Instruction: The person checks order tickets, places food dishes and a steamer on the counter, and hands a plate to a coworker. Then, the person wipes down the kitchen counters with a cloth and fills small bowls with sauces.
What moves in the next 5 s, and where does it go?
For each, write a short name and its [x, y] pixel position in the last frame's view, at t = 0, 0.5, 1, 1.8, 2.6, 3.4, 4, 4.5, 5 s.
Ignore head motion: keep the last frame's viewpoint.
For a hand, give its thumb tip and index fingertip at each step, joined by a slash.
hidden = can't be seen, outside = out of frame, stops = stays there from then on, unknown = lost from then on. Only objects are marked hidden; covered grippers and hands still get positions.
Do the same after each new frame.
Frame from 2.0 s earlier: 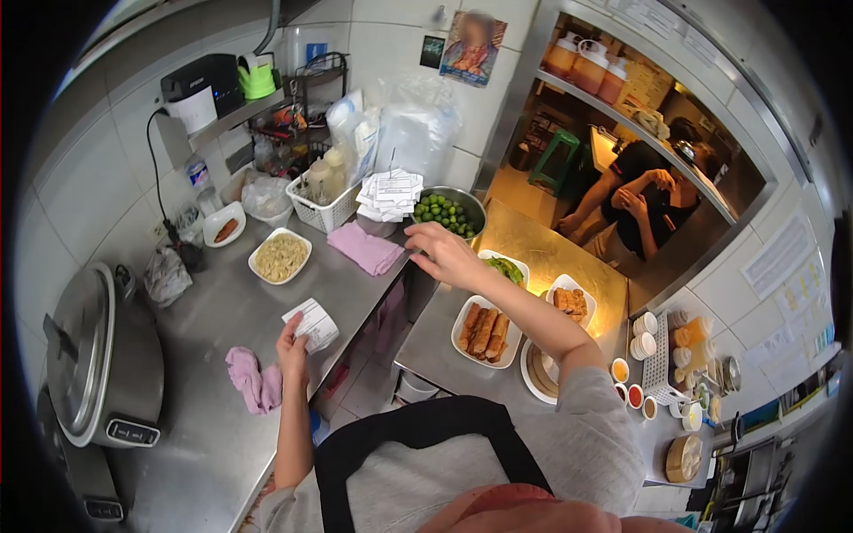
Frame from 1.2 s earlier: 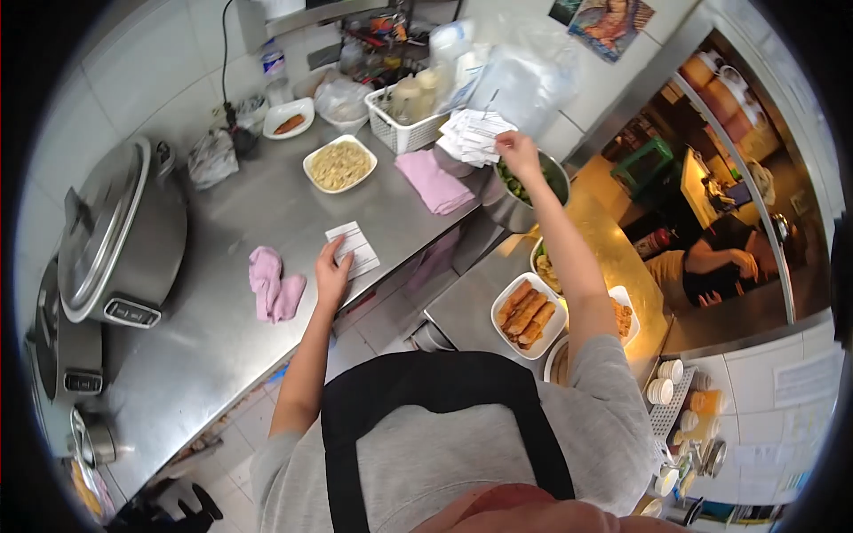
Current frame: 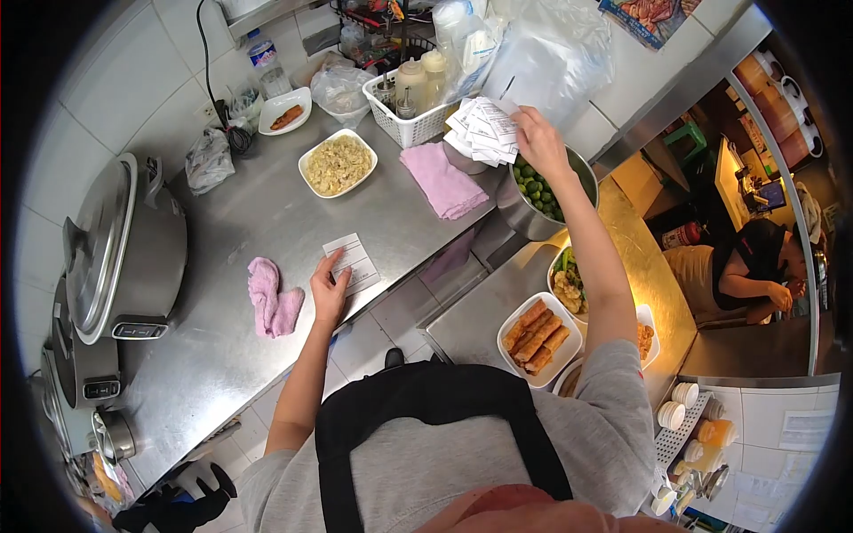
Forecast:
white paper order ticket: [352, 263] [353, 263] [351, 263] [351, 263] [351, 263] [351, 264] [350, 265] [351, 266] [284, 373]
left hand: [349, 271]/[342, 250] [348, 270]/[343, 251] [348, 269]/[341, 249] [348, 268]/[341, 249] [347, 267]/[341, 250] [346, 267]/[341, 249] [345, 267]/[342, 249] [347, 265]/[343, 248] [275, 377]/[271, 356]
right hand: [519, 131]/[518, 119] [516, 118]/[520, 124] [506, 127]/[505, 117] [518, 117]/[511, 108] [494, 135]/[506, 115] [492, 145]/[504, 124] [493, 138]/[504, 125] [496, 134]/[504, 130] [374, 177]/[372, 162]

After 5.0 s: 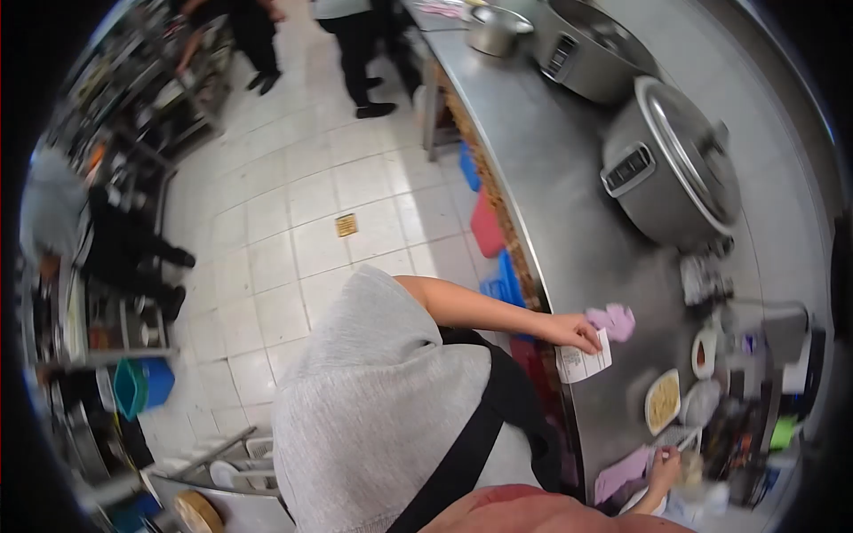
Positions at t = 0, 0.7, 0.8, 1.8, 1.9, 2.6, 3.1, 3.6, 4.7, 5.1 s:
white paper order ticket: [585, 357] [462, 209] [474, 201] [648, 319] [651, 363] [501, 501] stops
left hand: [591, 353]/[599, 349] [459, 191]/[471, 193] [469, 184]/[479, 186] [638, 278]/[643, 300] [647, 321]/[647, 346] [503, 484]/[504, 500] [497, 486]/[507, 502] [494, 481]/[506, 499] stops
right hand: [658, 449]/[665, 448] [605, 331]/[610, 322] [606, 325]/[608, 316] [649, 371]/[652, 361] [643, 395]/[652, 387] [474, 509]/[479, 519] [476, 490]/[486, 495] [482, 485]/[496, 490] [474, 483]/[493, 488] [460, 492]/[478, 501]

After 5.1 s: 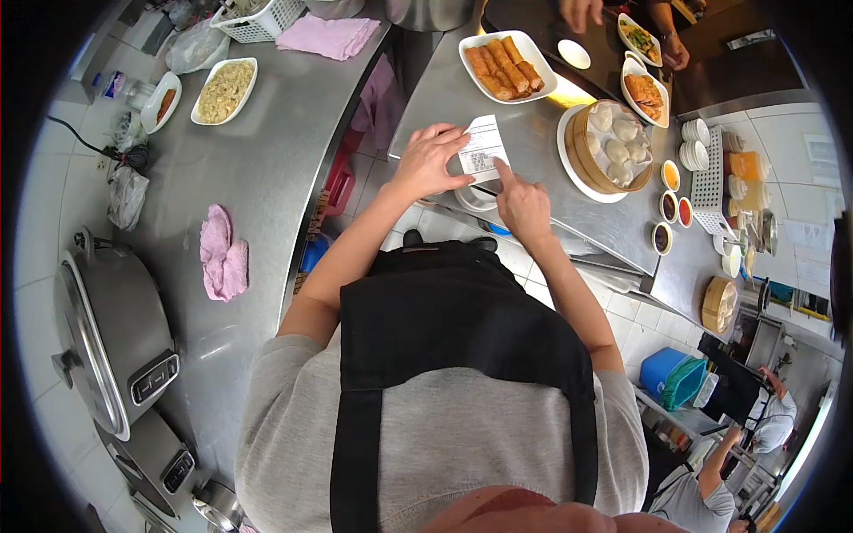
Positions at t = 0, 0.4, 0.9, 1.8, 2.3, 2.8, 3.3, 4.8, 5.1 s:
white paper order ticket: [482, 149] [484, 149] [483, 150] outside outside outside outside stops
left hand: [468, 179]/[467, 136] [466, 179]/[468, 137] [467, 179]/[468, 135] outside outside outside [336, 35]/[313, 11] [600, 308]/[599, 293] [463, 315]/[457, 302]
right hand: [506, 194]/[497, 166] [488, 202]/[476, 176] [506, 199]/[494, 173] [542, 204]/[556, 180] [539, 208]/[553, 186] [540, 209]/[551, 186] [548, 299]/[548, 294] [714, 338]/[715, 336] [682, 324]/[679, 325]

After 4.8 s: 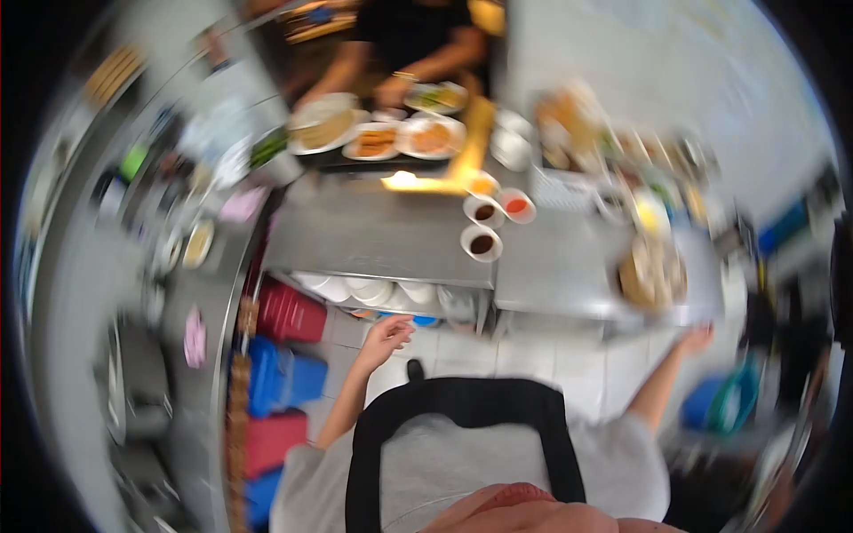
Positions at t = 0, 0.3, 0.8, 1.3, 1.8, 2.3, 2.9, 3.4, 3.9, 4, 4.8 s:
round white plate: hidden hidden hidden hidden [613, 399] [449, 291] [356, 228] [359, 240] [359, 220] stops
bamboo steamer of dumplings: [652, 272] [652, 272] [652, 272] [652, 272] [652, 272] [656, 276] [550, 239] [350, 225] [348, 209] stops
squeeze bottle of brown sauce: [583, 165] [583, 165] [583, 165] [583, 165] [583, 165] [583, 165] [583, 165] [583, 165] [583, 165] [596, 164] [346, 210]
left hand: [409, 333]/[413, 322] [364, 388]/[363, 380] [374, 395]/[367, 386] [401, 380]/[394, 369] [521, 369]/[533, 356] [406, 291]/[411, 284] [312, 235]/[313, 233] [316, 247]/[312, 231] [327, 252]/[300, 220] [314, 245]/[288, 220] [290, 232]/[292, 228]
right hand: [702, 325]/[706, 322] [655, 336]/[657, 340] [638, 297]/[647, 298] [651, 313]/[661, 317] [628, 408]/[644, 397] [684, 287]/[691, 286] [601, 248]/[606, 231] [387, 205]/[388, 193] [590, 181]/[618, 173] [591, 162]/[617, 161] [361, 225]/[361, 207]

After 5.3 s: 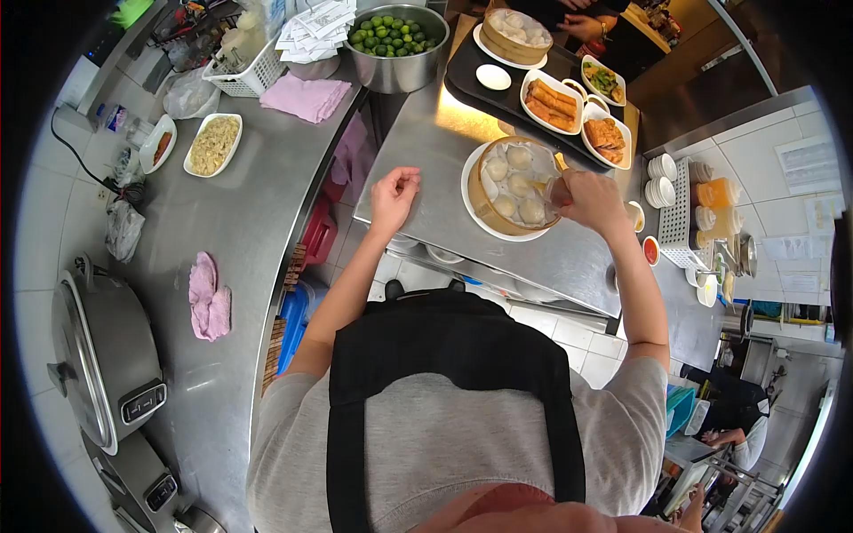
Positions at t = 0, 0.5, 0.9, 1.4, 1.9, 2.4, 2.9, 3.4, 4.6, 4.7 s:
squeeze bottle of brown sauce: [562, 193] [570, 174] [605, 218] [736, 269] hidden hidden hidden hidden hidden hidden
left hand: [415, 177]/[417, 171] [415, 176]/[416, 172] [416, 178]/[415, 171] [412, 176]/[411, 170] [292, 179]/[286, 168] [276, 188]/[275, 183] stops
right hand: [564, 204]/[572, 189] [575, 189]/[578, 174] [599, 240]/[606, 223] [729, 255]/[742, 265] [756, 77]/[773, 66] unknown

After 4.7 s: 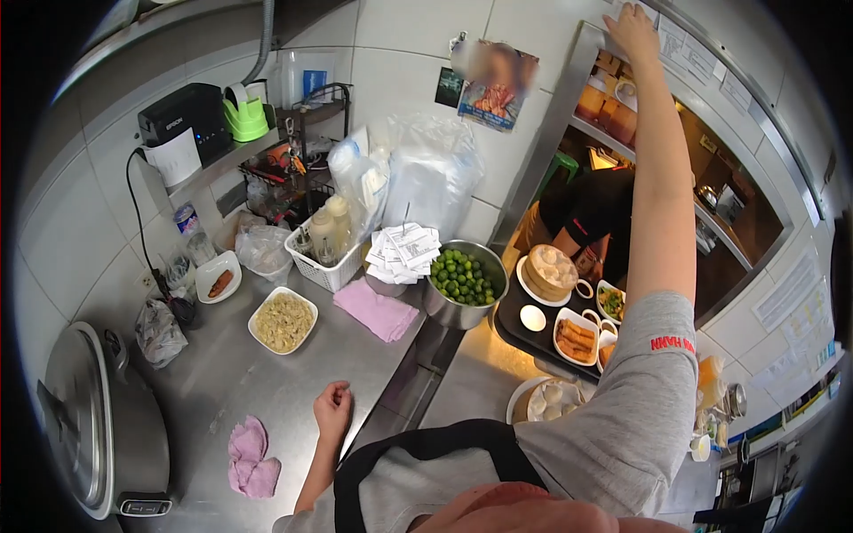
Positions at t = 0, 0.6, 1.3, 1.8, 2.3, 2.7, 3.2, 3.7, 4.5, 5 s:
right hand: [608, 19]/[631, 6] outside [642, 29]/[660, 18] outside [616, 0]/outside [689, 61]/[690, 49] [622, 9]/[625, 9] [677, 40]/[686, 30] [653, 26]/[652, 30] [647, 22]/[657, 16]

